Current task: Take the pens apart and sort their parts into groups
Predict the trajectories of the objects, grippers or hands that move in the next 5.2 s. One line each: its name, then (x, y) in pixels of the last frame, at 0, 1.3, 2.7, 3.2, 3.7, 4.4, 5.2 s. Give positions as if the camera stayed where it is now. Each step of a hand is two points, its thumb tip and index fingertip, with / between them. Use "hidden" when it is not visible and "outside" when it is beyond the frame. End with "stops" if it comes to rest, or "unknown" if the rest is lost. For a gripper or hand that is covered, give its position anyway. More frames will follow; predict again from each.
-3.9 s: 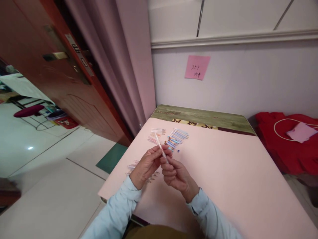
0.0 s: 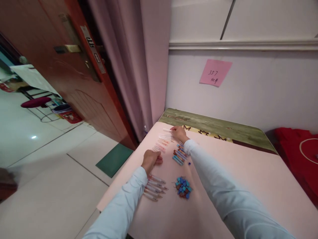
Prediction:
white pen barrel: hidden (155, 179) (185, 180) (184, 177) (188, 179) (187, 175) (183, 174)
pink pen top: hidden (145, 175) (176, 157) (176, 155) (178, 154) (178, 152) (169, 151)
left hand: (163, 152)/(160, 154) (146, 172)/(144, 172) (182, 169)/(186, 167) (185, 168)/(185, 167) (189, 168)/(188, 167) (189, 165)/(188, 164) (178, 161)/(178, 157)
right hand: (173, 131)/(170, 130) (160, 177)/(161, 178) (186, 179)/(186, 190) (181, 182)/(183, 186) (192, 173)/(182, 181) (192, 172)/(185, 177) (187, 175)/(179, 176)

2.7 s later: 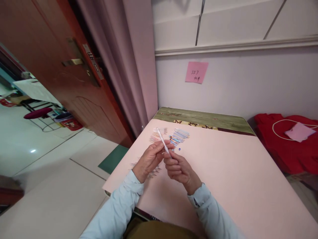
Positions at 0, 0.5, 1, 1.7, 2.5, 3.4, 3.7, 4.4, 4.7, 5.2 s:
white pen barrel: (167, 151) (167, 149) (170, 150) (169, 147) (167, 149) (162, 126) (157, 130) hidden hidden hidden
pink pen top: (160, 135) (160, 134) (162, 133) (162, 132) (155, 131) (147, 143) (149, 142) hidden hidden hidden
white pen barrel: hidden hidden hidden hidden hidden hidden hidden (151, 162) (151, 161) (160, 149)
pink pen top: hidden hidden hidden hidden hidden hidden hidden (142, 158) (142, 158) (153, 135)
left hand: (164, 143)/(169, 142) (167, 142)/(168, 143) (169, 141)/(170, 142) (169, 139)/(170, 140) (161, 137)/(163, 137) (153, 144)/(152, 145) (156, 142)/(155, 145) (136, 148)/(135, 150) (137, 151)/(137, 153) (159, 142)/(162, 142)
right hand: (167, 149)/(168, 158) (164, 151)/(167, 157) (171, 145)/(167, 154) (172, 144)/(169, 151) (169, 148)/(165, 151) (164, 126)/(163, 126) (162, 130)/(160, 130) (155, 161)/(155, 162) (154, 162)/(156, 164) (162, 150)/(161, 153)

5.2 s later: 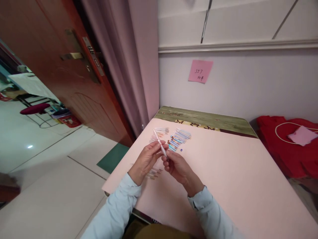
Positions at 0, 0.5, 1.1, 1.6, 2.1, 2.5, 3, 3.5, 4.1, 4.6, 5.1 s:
white pen barrel: (163, 151) (173, 148) (172, 146) (173, 148) (172, 147) (170, 147) (168, 145) (161, 127) (158, 131) hidden hidden
pink pen top: (157, 135) (167, 132) (165, 131) (165, 131) (164, 130) (163, 131) (141, 128) (146, 145) (150, 144) hidden hidden
white pen barrel: hidden hidden hidden hidden hidden hidden hidden hidden hidden (150, 165) (165, 150)
pink pen top: hidden hidden hidden hidden hidden hidden hidden hidden hidden (142, 161) (158, 141)
left hand: (162, 143)/(165, 143) (172, 139)/(173, 140) (172, 139)/(173, 140) (173, 140)/(173, 141) (172, 139)/(172, 140) (171, 139)/(171, 139) (151, 133)/(149, 133) (154, 147)/(151, 148) (157, 143)/(156, 146) (140, 143)/(139, 145) (154, 145)/(154, 145)
right hand: (166, 151)/(164, 155) (174, 145)/(173, 154) (173, 147)/(171, 152) (174, 145)/(169, 151) (171, 150)/(171, 150) (171, 150)/(170, 150) (171, 148)/(171, 150) (166, 129)/(164, 128) (162, 129)/(160, 129) (154, 167)/(156, 170) (168, 152)/(167, 156)

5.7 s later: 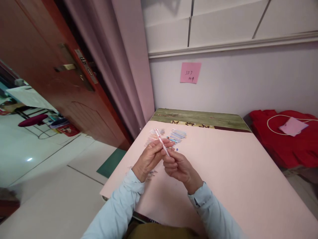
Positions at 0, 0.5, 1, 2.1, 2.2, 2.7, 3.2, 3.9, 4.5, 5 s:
white pen barrel: (166, 151) (166, 150) (164, 149) (162, 151) (163, 153) (166, 138) (153, 133) hidden hidden hidden
pink pen top: (158, 135) (158, 136) (156, 135) (154, 135) (152, 134) (137, 149) (141, 149) hidden hidden hidden
white pen barrel: hidden hidden hidden hidden hidden hidden hidden hidden (146, 171) (156, 153)
pink pen top: hidden hidden hidden hidden hidden hidden hidden hidden (137, 167) (149, 143)
left hand: (164, 143)/(168, 142) (165, 142)/(170, 142) (164, 142)/(166, 141) (161, 142)/(164, 141) (160, 141)/(163, 140) (145, 151)/(144, 152) (149, 151)/(149, 152) (150, 146)/(150, 151) (135, 156)/(135, 159) (146, 151)/(148, 151)
right hand: (167, 148)/(165, 154) (167, 145)/(161, 158) (162, 152)/(163, 151) (163, 148)/(162, 154) (163, 147)/(160, 154) (166, 141)/(166, 140) (157, 134)/(154, 133) (153, 155)/(153, 156) (150, 171)/(151, 169) (157, 154)/(157, 158)

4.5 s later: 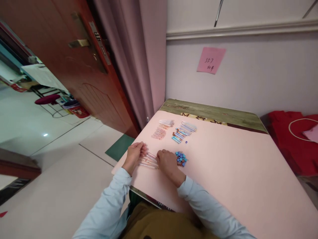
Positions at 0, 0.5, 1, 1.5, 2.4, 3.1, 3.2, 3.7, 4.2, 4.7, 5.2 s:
white pen barrel: (154, 157) (167, 142) (181, 140) (180, 137) (180, 140) (180, 141) (178, 141) (178, 131) (164, 120) (162, 122) hidden
pink pen top: (146, 153) (161, 131) (175, 123) (174, 122) (173, 121) (168, 120) (166, 120) (147, 127) (150, 139) (153, 139) hidden
left hand: (144, 142)/(144, 146) (157, 139)/(159, 139) (182, 131)/(185, 134) (180, 131)/(182, 132) (181, 131)/(182, 132) (175, 129)/(177, 130) (173, 129)/(175, 129) (154, 132)/(154, 132) (158, 143)/(156, 143) (159, 140)/(158, 141) (140, 140)/(139, 140)
right hand: (158, 158)/(159, 157) (168, 143)/(167, 147) (183, 139)/(179, 145) (180, 140)/(178, 140) (182, 136)/(178, 144) (183, 135)/(178, 144) (181, 136)/(176, 142) (180, 134)/(177, 134) (170, 121)/(167, 120) (167, 125)/(165, 124) (159, 158)/(159, 159)

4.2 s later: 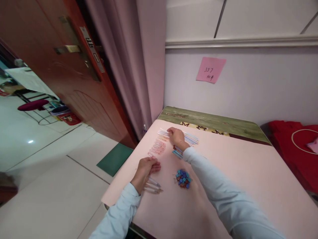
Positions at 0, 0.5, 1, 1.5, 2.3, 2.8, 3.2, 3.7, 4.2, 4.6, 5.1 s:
white pen barrel: hidden hidden (154, 181) (157, 169) (183, 173) (176, 167) (178, 169) (177, 169) (177, 167) (176, 170) (174, 138)
pale lilac pen top: hidden hidden (145, 175) (150, 160) (174, 150) (166, 149) (167, 149) (166, 148) (165, 148) (160, 147) (147, 154)
left hand: (159, 160)/(157, 161) (160, 156)/(159, 158) (138, 159)/(137, 158) (140, 160)/(138, 160) (182, 162)/(185, 165) (176, 159)/(179, 160) (176, 158)/(178, 159) (176, 158)/(179, 159) (175, 158)/(177, 157) (169, 154)/(171, 154) (154, 159)/(152, 159)
right hand: (171, 133)/(167, 132) (169, 138)/(166, 137) (161, 180)/(161, 181) (161, 172)/(161, 174) (185, 169)/(179, 179) (177, 171)/(176, 173) (176, 175)/(176, 170) (180, 165)/(172, 172) (177, 173)/(178, 173) (179, 168)/(173, 171) (178, 143)/(177, 141)

